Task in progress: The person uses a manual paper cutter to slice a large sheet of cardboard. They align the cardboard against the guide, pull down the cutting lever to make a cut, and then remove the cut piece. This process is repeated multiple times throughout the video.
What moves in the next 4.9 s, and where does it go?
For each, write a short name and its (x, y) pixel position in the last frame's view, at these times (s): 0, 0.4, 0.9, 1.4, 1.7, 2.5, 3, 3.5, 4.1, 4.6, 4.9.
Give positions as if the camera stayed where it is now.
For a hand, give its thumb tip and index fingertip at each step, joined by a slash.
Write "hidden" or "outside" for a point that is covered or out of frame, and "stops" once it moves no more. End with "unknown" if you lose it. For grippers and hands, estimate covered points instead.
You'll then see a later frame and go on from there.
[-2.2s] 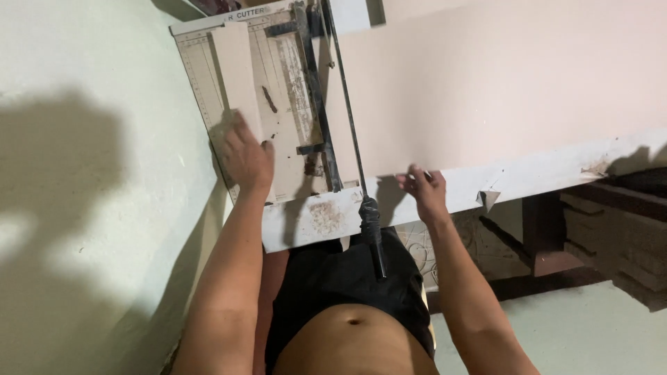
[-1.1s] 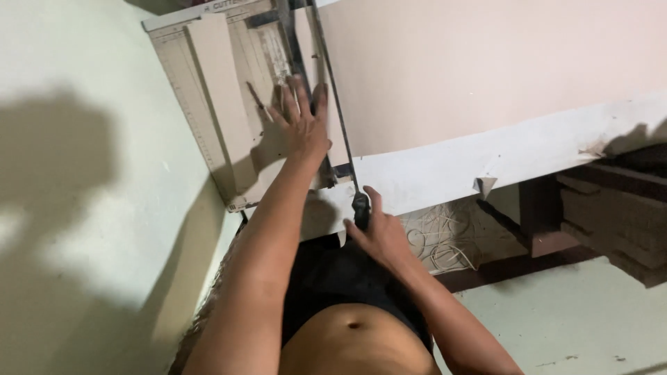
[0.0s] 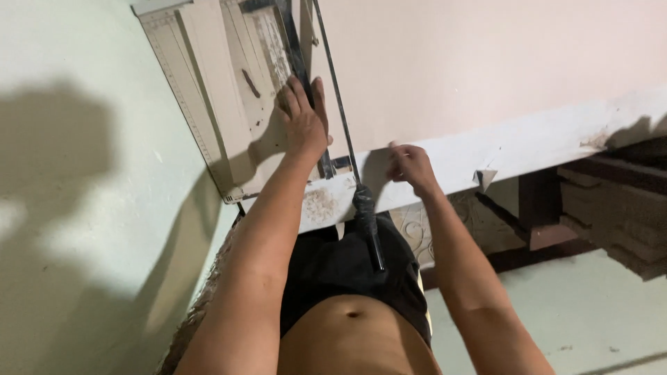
large beige cardboard sheet: (490, 63) (504, 50) (504, 50) (499, 53) (483, 46) (509, 42) (509, 42) (509, 42) (488, 59) (489, 59) (499, 48)
beige cardboard strip: hidden (317, 74) (313, 87) (222, 80) (221, 78) (221, 78) (221, 78) hidden hidden hidden hidden
beige cardboard strip: hidden hidden hidden hidden hidden (322, 69) (322, 70) (223, 87) (220, 78) (218, 70) (218, 70)
left hand: (329, 138)/(313, 79) (326, 138)/(316, 79) (331, 145)/(334, 134) (281, 140)/(285, 120) (331, 133)/(314, 76) (327, 134)/(316, 80) (332, 130)/(336, 106) (274, 157)/(267, 140) (246, 92)/(206, 62) (329, 131)/(313, 83) (328, 128)/(316, 72)
right hand: (392, 140)/(389, 153) (350, 201)/(360, 174) (381, 186)/(377, 177) (412, 143)/(413, 152) (392, 133)/(388, 141) (354, 217)/(367, 181) (348, 227)/(371, 181) (408, 157)/(417, 151) (412, 148)/(410, 156) (389, 150)/(388, 159) (356, 208)/(364, 174)

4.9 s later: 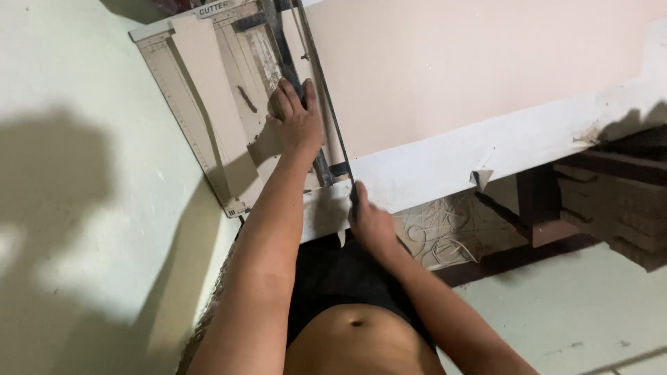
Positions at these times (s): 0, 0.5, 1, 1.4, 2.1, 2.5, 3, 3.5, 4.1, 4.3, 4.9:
large beige cardboard sheet: (474, 65) (474, 65) (484, 65) (465, 68) (467, 60) (467, 60) (450, 67) (456, 63) (456, 63) (456, 63) (437, 67)
beige cardboard strip: (316, 83) (306, 100) (215, 103) (211, 98) (211, 98) hidden hidden hidden hidden hidden hidden
beige cardboard strip: hidden hidden hidden hidden (310, 89) (275, 118) (210, 98) (210, 98) (210, 98) hidden hidden
beige cardboard strip: hidden hidden hidden hidden hidden hidden hidden (312, 89) (310, 100) (263, 109) (214, 98)
left hand: (320, 143)/(305, 90) (325, 155)/(320, 162) (266, 159)/(274, 148) (323, 151)/(303, 104) (319, 147)/(312, 101) (293, 171)/(289, 179) (316, 147)/(309, 102) (319, 144)/(303, 87) (341, 148)/(341, 163) (286, 176)/(287, 182) (321, 144)/(305, 90)
right hand: (352, 218)/(357, 185) (372, 212)/(371, 193) (410, 149)/(413, 158) (383, 156)/(382, 169) (350, 237)/(367, 190) (415, 149)/(414, 152) (393, 150)/(395, 149) (344, 228)/(361, 184) (380, 198)/(377, 189) (413, 140)/(411, 150) (380, 148)/(381, 164)

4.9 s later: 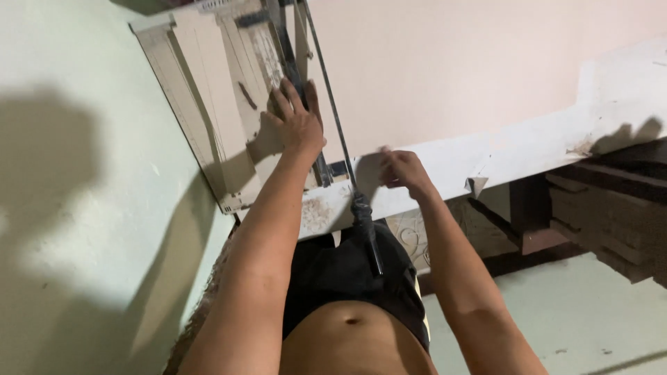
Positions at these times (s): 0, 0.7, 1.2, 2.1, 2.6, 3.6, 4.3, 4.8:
large beige cardboard sheet: (443, 68) (449, 63) (453, 60) (437, 69) (445, 72) (438, 85) (446, 68) (446, 68)
beige cardboard strip: hidden (320, 85) (251, 107) (219, 89) (219, 89) hidden hidden hidden
beige cardboard strip: hidden hidden hidden hidden (322, 87) (226, 94) (222, 90) (222, 90)
left hand: (323, 140)/(309, 85) (317, 127)/(307, 85) (288, 171)/(284, 177) (327, 144)/(311, 94) (326, 146)/(313, 90) (279, 153)/(287, 141) (326, 147)/(315, 91) (346, 150)/(346, 141)
right hand: (382, 147)/(382, 162) (350, 224)/(369, 188) (336, 160)/(335, 149) (401, 147)/(402, 147) (350, 225)/(362, 186) (402, 157)/(403, 161) (352, 219)/(363, 189) (377, 224)/(380, 193)

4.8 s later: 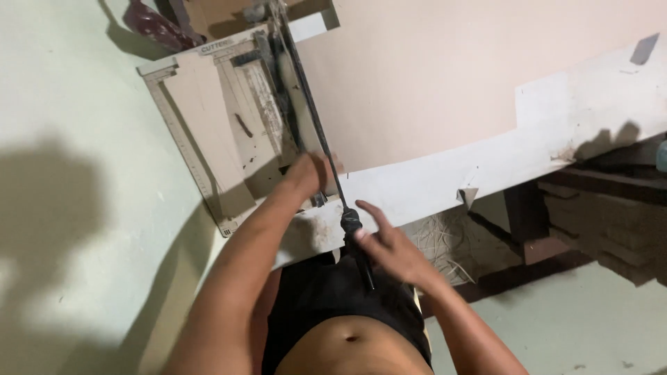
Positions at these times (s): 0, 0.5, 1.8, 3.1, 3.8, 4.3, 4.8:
large beige cardboard sheet: (415, 89) (415, 89) (415, 89) (395, 90) (405, 84) (405, 84) (399, 96)
beige cardboard strip: (304, 117) (222, 130) (222, 132) (216, 122) (216, 122) (216, 122) hidden
beige cardboard strip: hidden hidden hidden hidden (306, 107) (266, 121) (217, 124)
left hand: (334, 167)/(333, 159) (261, 175)/(255, 166) (250, 185)/(211, 173) (315, 167)/(297, 119) (311, 167)/(298, 117) (288, 187)/(288, 193) (317, 168)/(301, 119)
right hand: (360, 231)/(364, 203) (422, 153)/(428, 161) (460, 112)/(474, 98) (364, 164)/(367, 173) (341, 227)/(347, 197) (394, 158)/(405, 161) (376, 166)/(375, 169)

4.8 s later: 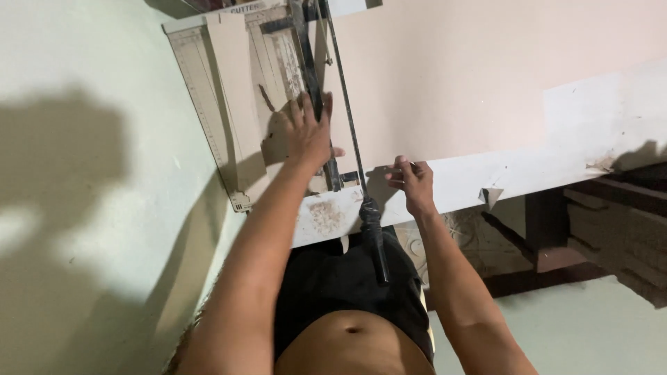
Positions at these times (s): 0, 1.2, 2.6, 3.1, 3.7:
large beige cardboard sheet: (436, 83) (437, 83) (422, 81) stops
beige cardboard strip: hidden (334, 99) (242, 93) stops
left hand: (339, 153)/(328, 98) (322, 131)/(331, 126) (307, 145)/(314, 128) (337, 150)/(327, 97) (336, 152)/(328, 98)
right hand: (400, 156)/(398, 159) (378, 225)/(388, 197) (398, 154)/(395, 157) (358, 209)/(377, 179) (356, 216)/(370, 190)

